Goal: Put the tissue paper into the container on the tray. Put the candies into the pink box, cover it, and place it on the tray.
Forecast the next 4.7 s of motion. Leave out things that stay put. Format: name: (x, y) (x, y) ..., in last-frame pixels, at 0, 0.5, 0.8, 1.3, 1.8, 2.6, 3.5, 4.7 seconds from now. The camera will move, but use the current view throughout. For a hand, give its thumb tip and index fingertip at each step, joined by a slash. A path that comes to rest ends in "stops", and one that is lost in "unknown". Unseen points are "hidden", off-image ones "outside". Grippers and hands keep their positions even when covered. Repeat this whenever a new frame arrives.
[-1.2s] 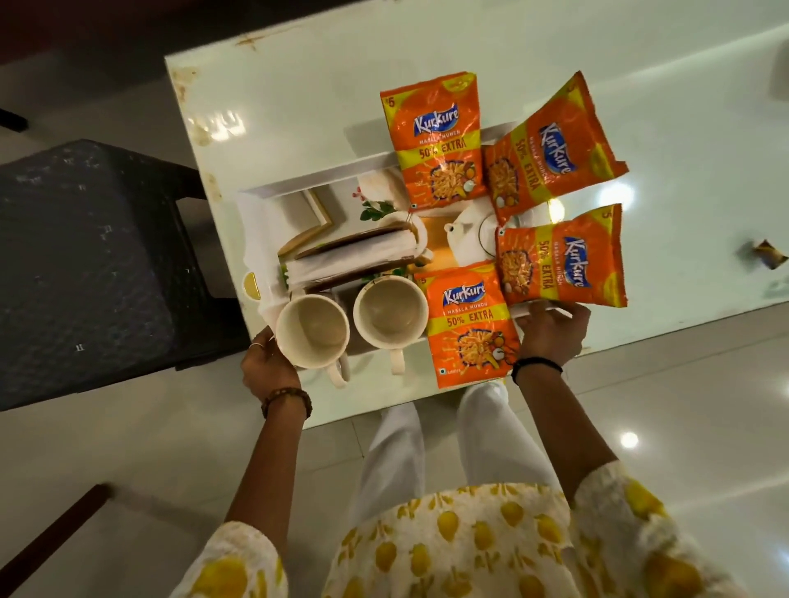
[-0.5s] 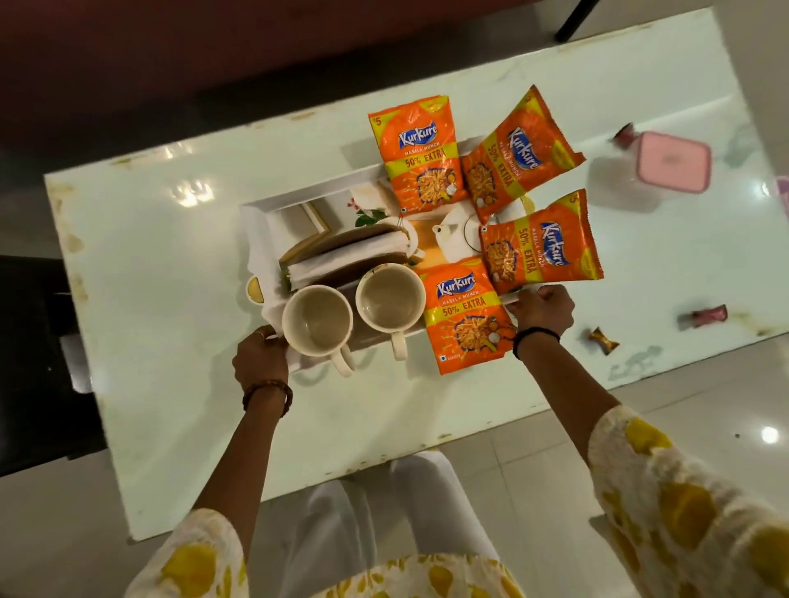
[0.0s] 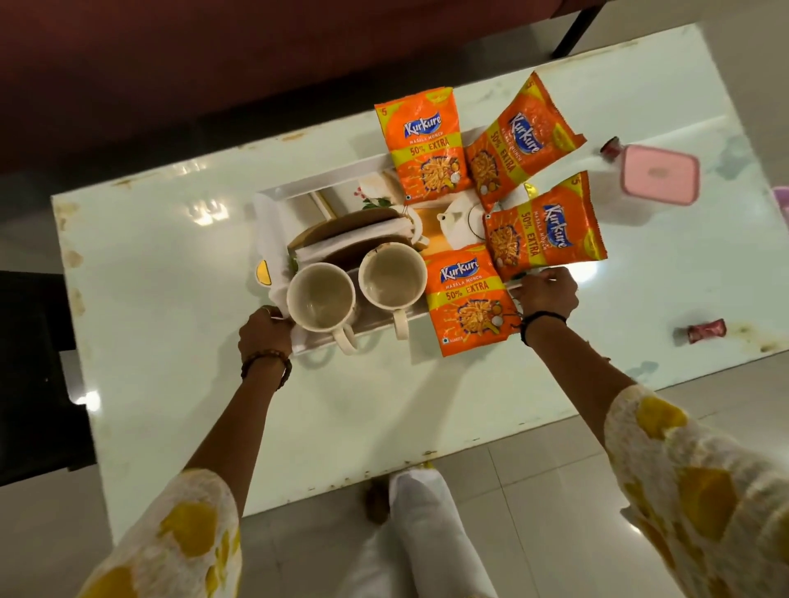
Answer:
pink lid: (660, 174) (660, 174) (660, 174) (660, 174) (677, 201) (630, 241) stops
clear plastic box: (653, 189) (653, 189) (653, 189) (653, 189) (682, 214) (643, 259) (597, 372) (634, 377)
red wrapped candy: (611, 149) (611, 149) (611, 149) (611, 149) (611, 149) (608, 151) (577, 351) (619, 357)
gold wrapped candy: (594, 356) (594, 356) (594, 356) hidden hidden hidden (588, 357) (612, 374)
left hand: (287, 322)/(282, 315) (288, 381)/(286, 364) (497, 366)/(501, 346) (659, 246)/(643, 228) (697, 191)/(640, 212) (626, 240)/(623, 246) (584, 353)/(592, 352) (605, 351)/(634, 362)
right hand: (532, 277)/(535, 276) (530, 313)/(544, 300) (542, 350)/(563, 329) (673, 208)/(673, 164) (711, 197)/(680, 189) (632, 147)/(625, 135) (607, 351)/(597, 320) (718, 338)/(708, 318)

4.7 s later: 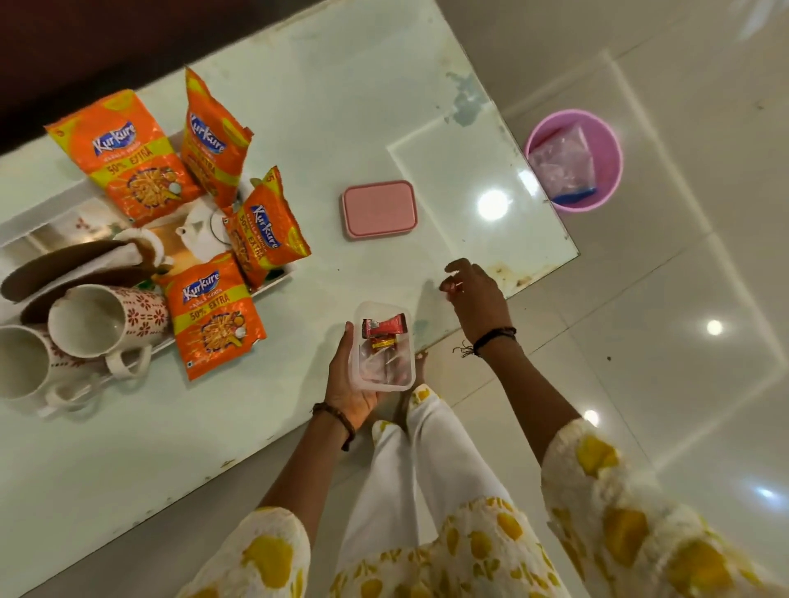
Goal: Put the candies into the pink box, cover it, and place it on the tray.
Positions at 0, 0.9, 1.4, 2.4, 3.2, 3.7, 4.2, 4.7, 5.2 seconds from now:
white serving tray with mugs and snacks: (129, 277) (129, 277) (129, 277) (129, 277) (129, 277) (129, 277) (129, 277) (129, 277) (134, 262)
pink lid: (380, 208) (372, 212) (373, 317) (329, 336) (207, 258) outside (50, 233) (52, 236) (54, 229)
clear plastic box: (382, 346) (345, 346) (345, 357) (328, 359) (213, 269) outside (58, 242) (60, 244) (63, 237)
red wrapped candy: (385, 325) (346, 323) (329, 333) hidden hidden hidden hidden hidden hidden
gold wrapped candy: (383, 343) (349, 338) hidden hidden hidden hidden hidden hidden hidden
red wrapped candy: (452, 287) (339, 349) (332, 352) hidden hidden hidden hidden hidden hidden
left hand: (351, 329)/(392, 329) (313, 325)/(360, 322) (293, 344)/(346, 325) (269, 312)/(293, 316) (127, 257)/(113, 228) outside outside (40, 396)/(42, 388) (69, 389)/(73, 386)
right hand: (457, 289)/(448, 272) (376, 246)/(359, 193) (364, 308)/(379, 274) (332, 397)/(305, 317) (219, 188)/(199, 204) (8, 178)/(16, 163) (66, 214)/(70, 203) (284, 287)/(303, 279) (290, 252)/(302, 241)

